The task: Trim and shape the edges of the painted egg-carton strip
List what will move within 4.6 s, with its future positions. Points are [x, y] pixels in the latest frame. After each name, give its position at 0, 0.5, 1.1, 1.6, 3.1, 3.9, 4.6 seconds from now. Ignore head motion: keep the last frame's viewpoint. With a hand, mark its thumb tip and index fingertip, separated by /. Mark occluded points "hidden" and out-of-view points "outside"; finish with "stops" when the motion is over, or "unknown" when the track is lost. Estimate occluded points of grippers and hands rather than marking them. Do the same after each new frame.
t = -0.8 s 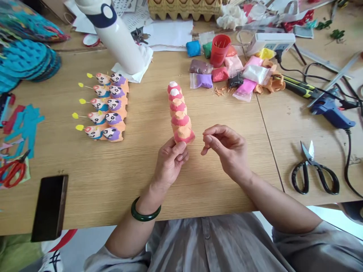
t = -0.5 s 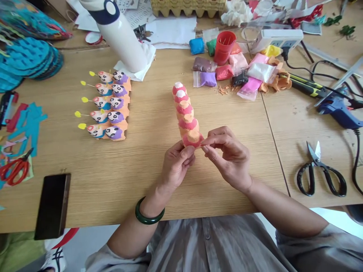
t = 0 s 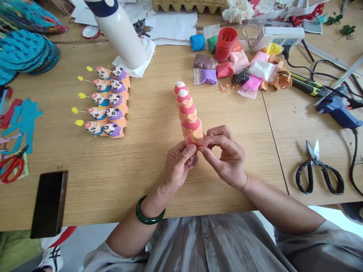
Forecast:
pink and orange egg-carton strip: [188, 114] [189, 115] [188, 116] [187, 118] [198, 115] [203, 109] [199, 115]
left hand: [196, 144]/[194, 152] [196, 145]/[194, 152] [195, 144]/[187, 156] [188, 145]/[177, 158] [192, 146]/[187, 151] stops
right hand: [199, 147]/[198, 146] [198, 148]/[198, 145] [198, 150]/[197, 148] [202, 133]/[196, 140] [197, 143]/[197, 134] stops

